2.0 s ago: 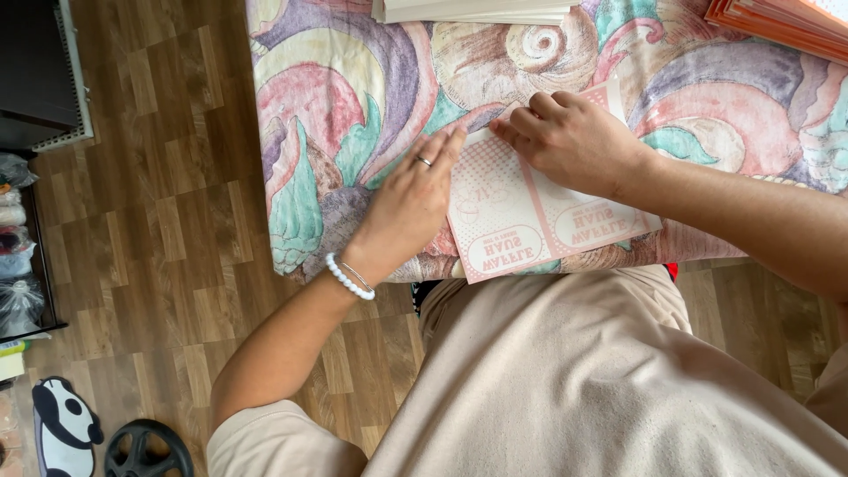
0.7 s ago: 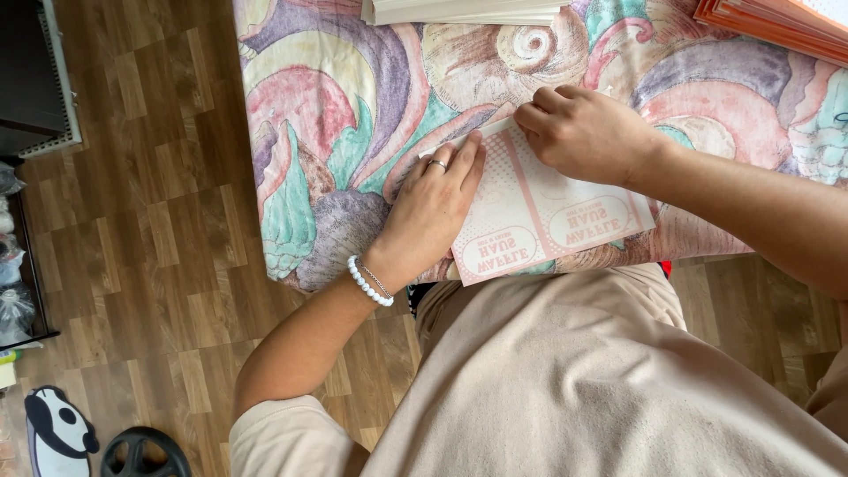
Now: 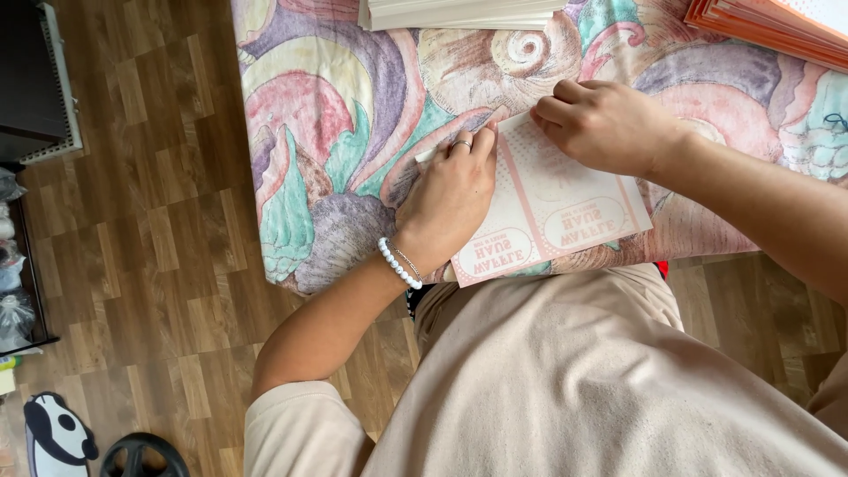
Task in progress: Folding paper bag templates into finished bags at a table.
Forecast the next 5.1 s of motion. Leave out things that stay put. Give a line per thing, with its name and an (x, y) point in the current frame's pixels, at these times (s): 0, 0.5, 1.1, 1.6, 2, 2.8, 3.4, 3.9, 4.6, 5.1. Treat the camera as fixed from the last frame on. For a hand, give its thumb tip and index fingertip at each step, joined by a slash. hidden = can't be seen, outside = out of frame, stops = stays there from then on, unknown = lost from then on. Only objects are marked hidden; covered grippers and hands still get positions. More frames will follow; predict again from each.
left hand: (480, 169)/(489, 131) (489, 153)/(502, 125) (500, 151)/(512, 113) (511, 156)/(522, 114) (505, 142)/(523, 116) (531, 129)/(557, 97) (539, 135)/(552, 98) (524, 139)/(536, 103) (474, 158)/(455, 142) (520, 131)/(510, 111)
right hand: (544, 118)/(555, 118) (552, 121)/(530, 115) (578, 102)/(578, 104) (578, 99)/(586, 113) (572, 111)/(542, 101) (624, 73)/(592, 54) (608, 89)/(615, 110) (570, 100)/(589, 96) (600, 97)/(600, 102) (684, 95)/(695, 39)

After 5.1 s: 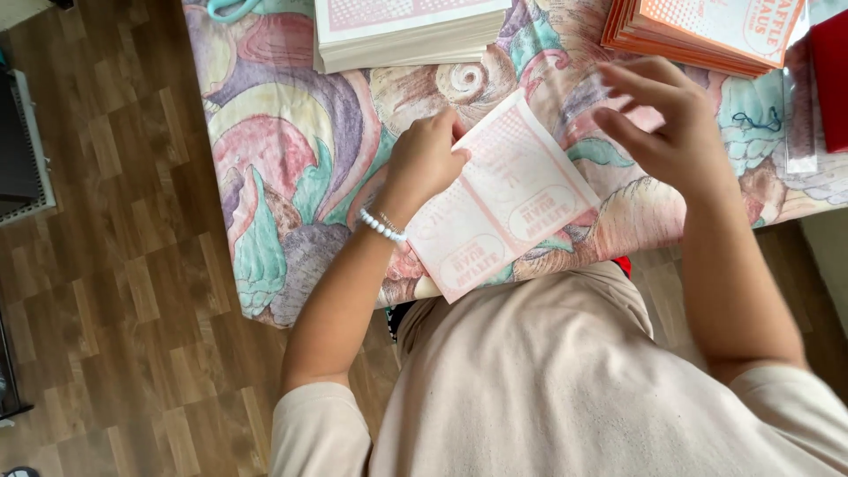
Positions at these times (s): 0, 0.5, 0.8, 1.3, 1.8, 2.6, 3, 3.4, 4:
Waffle Haus printed paper bag template: (493, 199) (509, 116) (488, 118) (491, 133) (503, 148) (507, 215) (498, 201) (489, 193) (448, 166)
left hand: (469, 156)/(458, 140) (436, 147)/(421, 133) (394, 162)/(402, 149) (402, 161)/(416, 179) (412, 180)/(425, 205) (431, 197)/(431, 190) (405, 187)/(405, 181) (395, 152)/(373, 115) (335, 147)/(322, 121)
right hand: (598, 114)/(599, 67) (550, 112)/(575, 67) (526, 112)/(556, 55) (537, 113)/(565, 71) (539, 130)/outside (430, 170)/(372, 2) (507, 126)/(480, 65) (495, 104)/(488, 97) (529, 127)/(527, 2)

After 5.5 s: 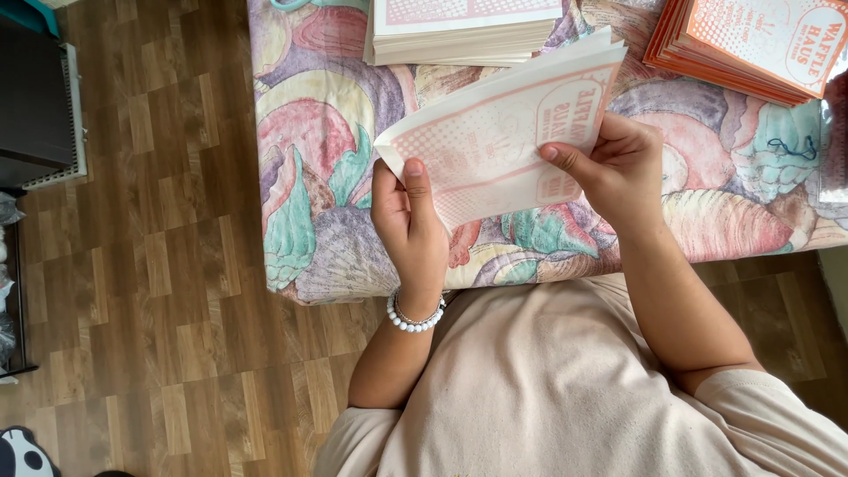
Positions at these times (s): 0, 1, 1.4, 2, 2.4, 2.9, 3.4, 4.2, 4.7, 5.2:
Waffle Haus printed paper bag template: (504, 146) (542, 199) (526, 198) (521, 201) (519, 200) (519, 196) (523, 183) (521, 151) (512, 132) (511, 133)
left hand: (411, 166)/(421, 167) (458, 172)/(459, 204) (448, 166)/(441, 204) (431, 148)/(429, 125) (424, 143)/(438, 128) (431, 145)/(440, 129) (430, 132)/(434, 129) (426, 108)/(426, 86) (411, 121)/(414, 103) (411, 129)/(415, 114)
right hand: (543, 146)/(556, 129) (472, 172)/(473, 78) (447, 148)/(454, 138) (442, 149)/(444, 144) (511, 118)/(503, 111) (545, 104)/(523, 102) (550, 86)/(542, 88) (622, 41)/(591, 31) (622, 37)/(610, 44) (610, 51)/(597, 59)

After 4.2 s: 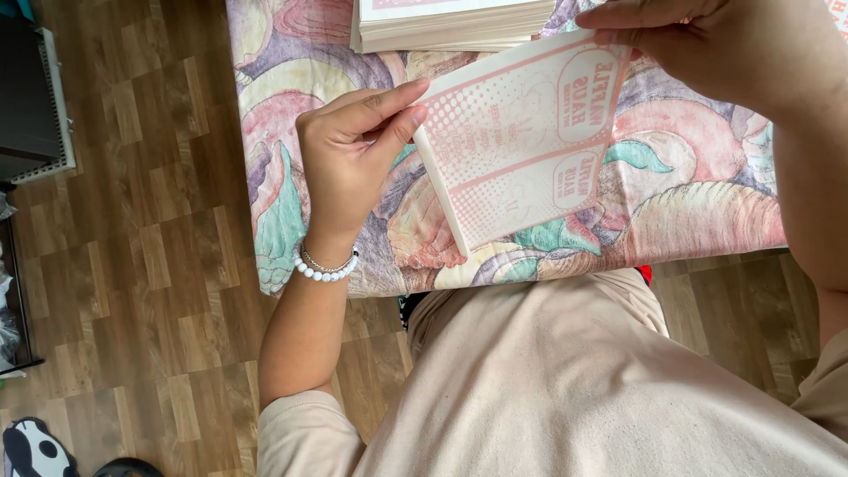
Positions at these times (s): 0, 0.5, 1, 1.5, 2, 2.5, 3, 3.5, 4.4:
Waffle Haus printed paper bag template: (523, 148) (514, 134) (512, 135) (573, 216) (532, 196) stops
left hand: (419, 105)/(418, 82) (402, 124)/(405, 107) (402, 132)/(406, 118) (427, 208)/(411, 177) (449, 143)/(446, 128) (438, 138)/(448, 125) (458, 143)/(458, 140) stops
right hand: (634, 23)/(600, 12) (637, 25)/(623, 32) (623, 41)/(608, 50) (731, 126)/(704, 69) (562, 94)/(555, 92) (557, 94)/(545, 94) (569, 107)/(558, 114) (573, 112)/(522, 113) (560, 114)/(494, 119)

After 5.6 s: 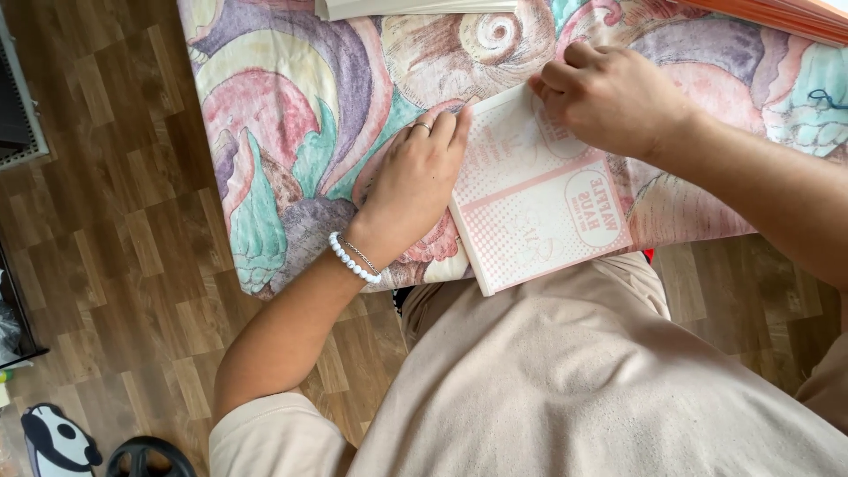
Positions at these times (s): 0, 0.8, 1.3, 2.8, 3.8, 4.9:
Waffle Haus printed paper bag template: (527, 186) (531, 185) (532, 182) (551, 167) (572, 121) (557, 201)
left hand: (440, 150)/(469, 106) (469, 145)/(495, 94) (482, 140)/(491, 94) (515, 108)/(492, 97) (462, 174)/(466, 149) (478, 166)/(456, 74)
right hand: (548, 86)/(545, 84) (557, 75)/(565, 82) (563, 91)/(560, 76) (565, 155)/(578, 82) (647, 121)/(655, 67) (561, 170)/(579, 46)

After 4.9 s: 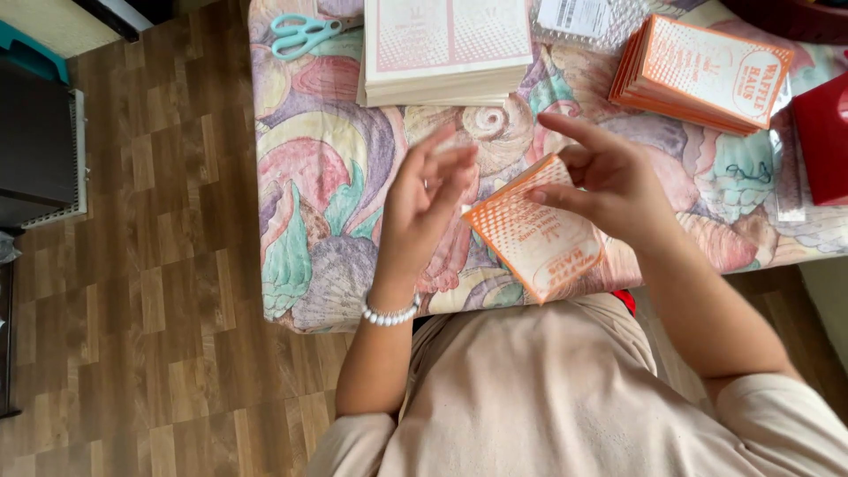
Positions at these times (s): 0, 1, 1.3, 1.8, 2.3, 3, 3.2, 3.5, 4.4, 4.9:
Waffle Haus printed paper bag template: (535, 228) (542, 233) (545, 234) (523, 267) (529, 297) (535, 266) (541, 220) (571, 225) (537, 249) (539, 270)
left hand: (475, 187)/(461, 133) (520, 211)/(518, 165) (517, 210)/(522, 170) (526, 190)/(534, 130) (560, 217)/(576, 170) (483, 234)/(460, 193) (548, 307)/(509, 244) (523, 256)/(527, 234) (523, 205)/(560, 184) (539, 227)/(555, 228)
right hand: (536, 205)/(542, 122) (539, 206)/(541, 197) (543, 213)/(544, 198) (590, 305)/(582, 286) (607, 271)/(610, 287) (587, 251)/(593, 255) (582, 231)/(605, 244) (601, 240)/(599, 238) (624, 276)/(622, 275) (629, 258)/(583, 218)

